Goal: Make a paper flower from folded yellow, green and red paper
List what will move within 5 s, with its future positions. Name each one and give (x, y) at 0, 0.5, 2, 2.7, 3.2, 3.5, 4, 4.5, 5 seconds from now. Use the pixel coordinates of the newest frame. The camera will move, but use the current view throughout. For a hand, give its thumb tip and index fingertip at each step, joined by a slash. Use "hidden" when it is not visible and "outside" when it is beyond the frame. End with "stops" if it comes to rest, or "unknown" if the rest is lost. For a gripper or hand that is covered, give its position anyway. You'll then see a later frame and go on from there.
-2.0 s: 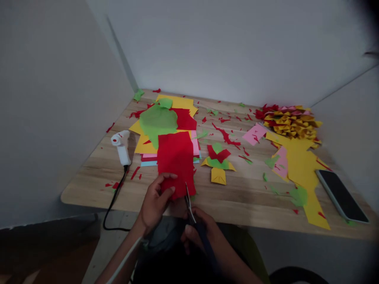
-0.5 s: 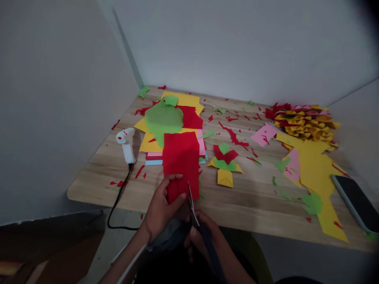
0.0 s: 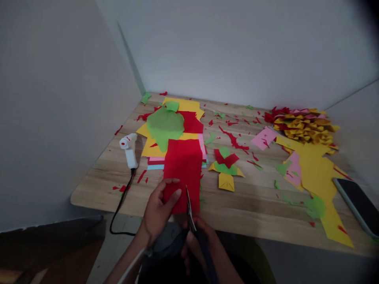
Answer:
scissors with dark blue handles: (194, 226) (191, 227) (187, 226) (187, 227) (182, 226) (180, 226) (184, 219) (180, 218) (177, 214)
red paper sheet: (183, 174) (180, 178) (176, 185) (178, 192) (173, 195) (170, 193) (165, 196) (161, 200) (159, 200)
left hand: (183, 190)/(179, 183) (183, 194)/(177, 186) (178, 189)/(172, 178) (181, 202)/(175, 183) (173, 197)/(169, 183) (169, 186)/(165, 177) (173, 190)/(170, 180) (169, 191)/(166, 182) (162, 179)/(148, 159)
right hand: (187, 231)/(182, 231) (184, 233)/(178, 233) (174, 230)/(171, 234) (178, 227)/(166, 222) unknown

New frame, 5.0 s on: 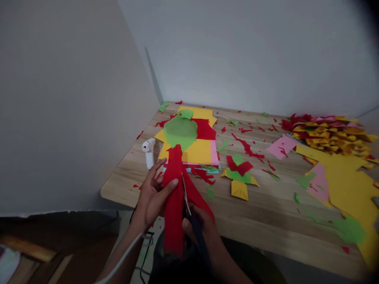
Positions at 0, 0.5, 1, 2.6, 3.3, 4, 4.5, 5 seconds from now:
scissors with dark blue handles: (189, 215) (192, 212) hidden (192, 190) (193, 184) (277, 166) (271, 143) (278, 130)
red paper sheet: (174, 199) (174, 200) (173, 202) (174, 195) (154, 191) (201, 157) (239, 152) (246, 147)
narrow red paper strip: hidden hidden hidden (209, 191) (209, 191) (209, 191) (209, 191) (208, 175)
left hand: (178, 179)/(165, 161) (178, 175)/(170, 161) (179, 177)/(173, 163) (180, 191)/(173, 174) (158, 179)/(155, 172) (204, 146)/(202, 135) (244, 137)/(244, 115) (206, 156)/(208, 148)

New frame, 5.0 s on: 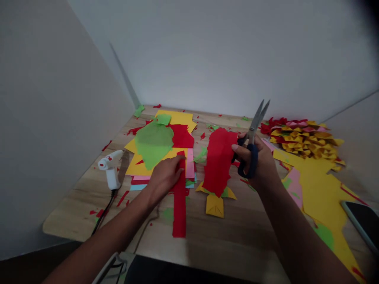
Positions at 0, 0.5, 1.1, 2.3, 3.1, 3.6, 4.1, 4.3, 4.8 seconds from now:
scissors with dark blue handles: (250, 144) (247, 149) (225, 283) outside (191, 279) (192, 277) (191, 273) (192, 270) (188, 270)
red paper sheet: (219, 162) (216, 162) (169, 201) (170, 204) (165, 206) (170, 213) (172, 213) (169, 213) (167, 213)
narrow red paper strip: (180, 195) (174, 140) (171, 148) stops
left hand: (182, 169)/(185, 159) (184, 131)/(184, 131) (182, 204)/(173, 211) (190, 235)/(184, 230) (189, 239)/(185, 228) (191, 251)/(189, 230) (188, 255)/(187, 223) (184, 253)/(182, 220) (177, 258)/(178, 218)
right hand: (232, 146)/(240, 138) (226, 152)/(233, 143) outside/(215, 263) outside/(176, 274) outside/(179, 268) outside/(179, 269) outside/(176, 265) outside/(177, 268) outside/(174, 265)

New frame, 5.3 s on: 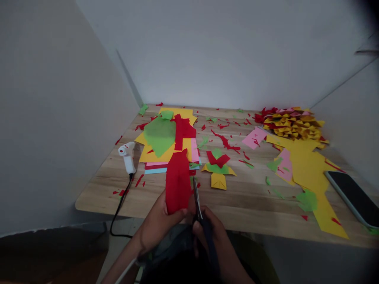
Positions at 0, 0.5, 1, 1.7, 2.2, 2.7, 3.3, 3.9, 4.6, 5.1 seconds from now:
scissors with dark blue handles: (200, 219) (206, 238) (204, 235) (205, 235) (204, 234) (205, 234) (205, 235) (207, 230) stops
red paper sheet: (178, 181) (186, 176) (192, 175) (193, 179) (196, 182) (198, 185) (200, 189) (204, 190) stops
left hand: (191, 208)/(187, 187) (188, 176)/(192, 176) (197, 179)/(204, 176) (191, 177)/(201, 173) (193, 179)/(205, 178) (194, 181)/(204, 177) (194, 181)/(207, 179) (195, 178)/(208, 176) (197, 175)/(208, 182) (196, 172)/(200, 174)
right hand: (192, 222)/(188, 218) (201, 260)/(195, 240) (197, 252)/(192, 231) (203, 255)/(191, 238) (198, 254)/(191, 235) (201, 254)/(193, 235) (197, 252)/(192, 237) (200, 243)/(194, 236) (205, 243)/(196, 232) (207, 245)/(199, 234)

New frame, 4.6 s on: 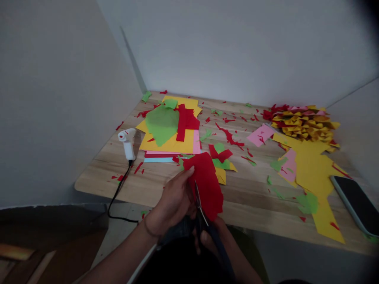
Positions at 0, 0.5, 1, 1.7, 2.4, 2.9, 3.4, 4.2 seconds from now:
scissors with dark blue handles: (203, 219) (203, 219) (204, 219) (201, 223) (201, 222) (202, 222) (203, 218) (200, 211)
red paper sheet: (205, 184) (204, 182) (205, 185) (202, 185) (201, 179) hidden hidden (203, 171)
left hand: (197, 166)/(208, 174) (196, 163)/(200, 165) (201, 173)/(202, 175) (199, 169)/(208, 178) (198, 166)/(207, 168) unknown
right hand: (200, 232)/(191, 220) (201, 234)/(194, 223) (198, 238)/(191, 221) (198, 245)/(189, 225) (202, 243)/(192, 224) (199, 243)/(192, 222) (200, 239)/(192, 220) (192, 230)/(187, 214)

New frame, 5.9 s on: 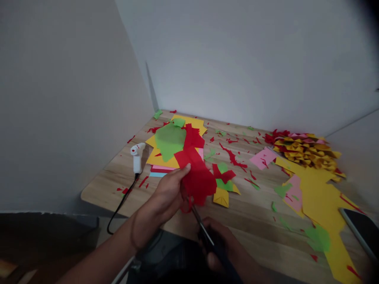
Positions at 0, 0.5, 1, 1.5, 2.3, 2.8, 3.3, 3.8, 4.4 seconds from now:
scissors with dark blue handles: (207, 237) (207, 223) (204, 221) (205, 224) (204, 222) (200, 218) (202, 220) (217, 219) (254, 191)
red paper sheet: (197, 175) (199, 176) (201, 176) (204, 182) (202, 177) (200, 174) (202, 175) (191, 160) (196, 148)
left hand: (193, 167)/(198, 169) (197, 169)/(200, 176) (198, 171)/(205, 172) (202, 172)/(209, 174) (199, 170)/(206, 173) (197, 169)/(207, 168) (199, 166)/(207, 169) (183, 145)/(191, 141) (188, 132)/(201, 130)
right hand: (204, 265)/(195, 237) (204, 248)/(195, 224) (200, 242)/(191, 223) (198, 245)/(192, 227) (196, 240)/(191, 224) (191, 237)/(189, 218) (193, 234)/(191, 220) (206, 226)/(209, 210) (234, 193)/(242, 180)

